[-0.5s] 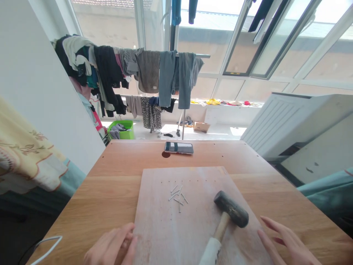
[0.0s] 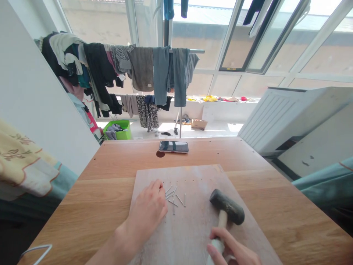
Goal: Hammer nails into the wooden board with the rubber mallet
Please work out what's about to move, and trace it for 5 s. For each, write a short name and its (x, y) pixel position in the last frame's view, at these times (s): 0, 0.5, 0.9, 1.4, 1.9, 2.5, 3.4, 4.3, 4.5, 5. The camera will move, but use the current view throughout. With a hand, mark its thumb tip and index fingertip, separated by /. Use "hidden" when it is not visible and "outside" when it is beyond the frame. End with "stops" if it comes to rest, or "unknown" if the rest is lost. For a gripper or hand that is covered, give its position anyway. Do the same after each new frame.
rubber mallet: (225, 220) (238, 216) (244, 218) (243, 218) (242, 218) (242, 201) (248, 208) (248, 214) stops
silver nail: hidden (174, 195) (203, 177) (212, 174) (212, 175) stops
silver nail: hidden hidden hidden hidden hidden hidden hidden (204, 195) (202, 191) (202, 178)
left hand: (160, 199)/(164, 201) (170, 198)/(175, 201) (202, 180)/(208, 183) (210, 177)/(215, 175) (209, 178)/(215, 176) (210, 179)/(215, 173) (199, 182)/(197, 180) (198, 206)/(199, 214) (200, 205)/(202, 206) (201, 184)/(205, 185)

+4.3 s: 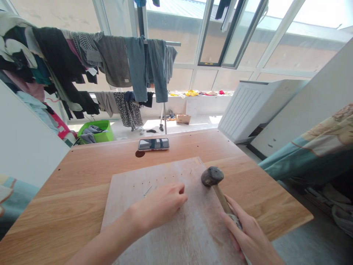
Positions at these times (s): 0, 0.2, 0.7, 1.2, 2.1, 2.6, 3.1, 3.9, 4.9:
rubber mallet: (223, 201) (223, 202) (223, 201) (223, 201) (210, 190) (202, 190) (206, 193) (215, 210) (211, 204)
silver nail: (183, 191) (181, 187) (181, 174) stops
left hand: (177, 204)/(178, 212) (180, 202)/(182, 202) (180, 181)/(185, 181) (181, 173)/(183, 174) (181, 174)/(185, 167) (181, 174)/(186, 165) (177, 178)/(179, 170) (167, 177)/(169, 180) (171, 176)/(175, 171)
right hand: (222, 208)/(218, 196) (221, 209)/(218, 196) (219, 209)/(216, 196) (221, 209)/(217, 197) (208, 196)/(204, 183) (199, 195)/(195, 183) (205, 199)/(201, 186) (218, 220)/(213, 204) (210, 212)/(205, 199)

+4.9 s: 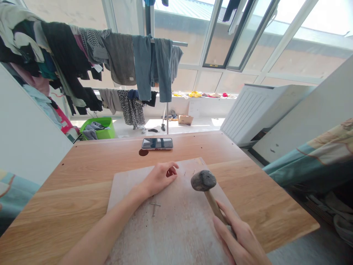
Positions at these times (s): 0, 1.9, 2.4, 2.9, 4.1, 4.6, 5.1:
rubber mallet: (215, 207) hidden hidden (208, 211) (186, 194) (198, 205) (198, 215)
silver nail: hidden (161, 177) (169, 171) (168, 175) stops
silver nail: hidden hidden hidden hidden hidden (160, 193) (156, 179)
left hand: (175, 176)/(179, 172) (155, 183)/(162, 183) (167, 178)/(171, 174) (169, 176)/(168, 176) (166, 179)/(171, 167) (156, 196)/(156, 197) (154, 182)/(157, 184)

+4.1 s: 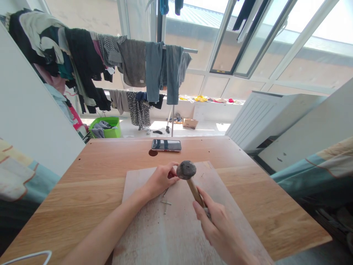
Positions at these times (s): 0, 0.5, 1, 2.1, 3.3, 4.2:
rubber mallet: (196, 194) (207, 206) (208, 216) (205, 212) (195, 204) (198, 213)
silver nail: hidden (171, 192) (168, 178) stops
silver nail: hidden hidden (164, 193) (164, 193) (165, 194) (161, 179)
left hand: (176, 179)/(181, 168) (167, 194)/(167, 196) (165, 181)/(168, 184) (169, 181)/(171, 179) (163, 194)/(164, 189) (158, 181)/(158, 186)
right hand: (195, 199)/(191, 189) (206, 213)/(201, 203) (212, 231)/(206, 213) (205, 222)/(202, 207) (195, 212)/(190, 200) (199, 224)/(196, 209)

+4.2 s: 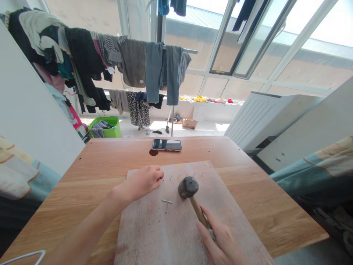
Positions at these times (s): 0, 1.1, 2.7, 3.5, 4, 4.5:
rubber mallet: (199, 211) (179, 195) (198, 209) (173, 195) (195, 205) (196, 209)
silver nail: (167, 207) (167, 207) (157, 180) stops
silver nail: (167, 201) (167, 201) (167, 201) (167, 201) (167, 204) (150, 184)
left hand: (159, 180)/(159, 185) (159, 182)/(165, 174) (155, 180)/(158, 180) (152, 180)/(156, 178) (159, 205)/(164, 205) (149, 187)/(156, 185)
right hand: (200, 222)/(196, 207) (178, 202)/(175, 191) (200, 219)/(194, 205) (171, 202)/(168, 192) (194, 215)/(190, 201) (198, 227)/(191, 207)

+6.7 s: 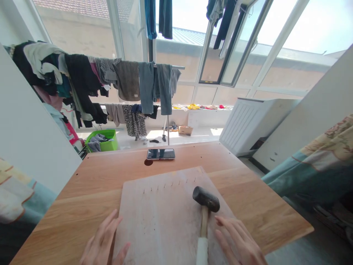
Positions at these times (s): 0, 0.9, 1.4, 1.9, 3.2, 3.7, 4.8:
wooden board: (172, 222) (251, 212) (218, 214) (172, 221) stops
left hand: (122, 241)/(122, 217) (221, 225)/(216, 204) (187, 229)/(185, 216) (124, 224)/(125, 213) (152, 184)/(153, 185) (159, 181)/(160, 180) (153, 190)/(157, 185)

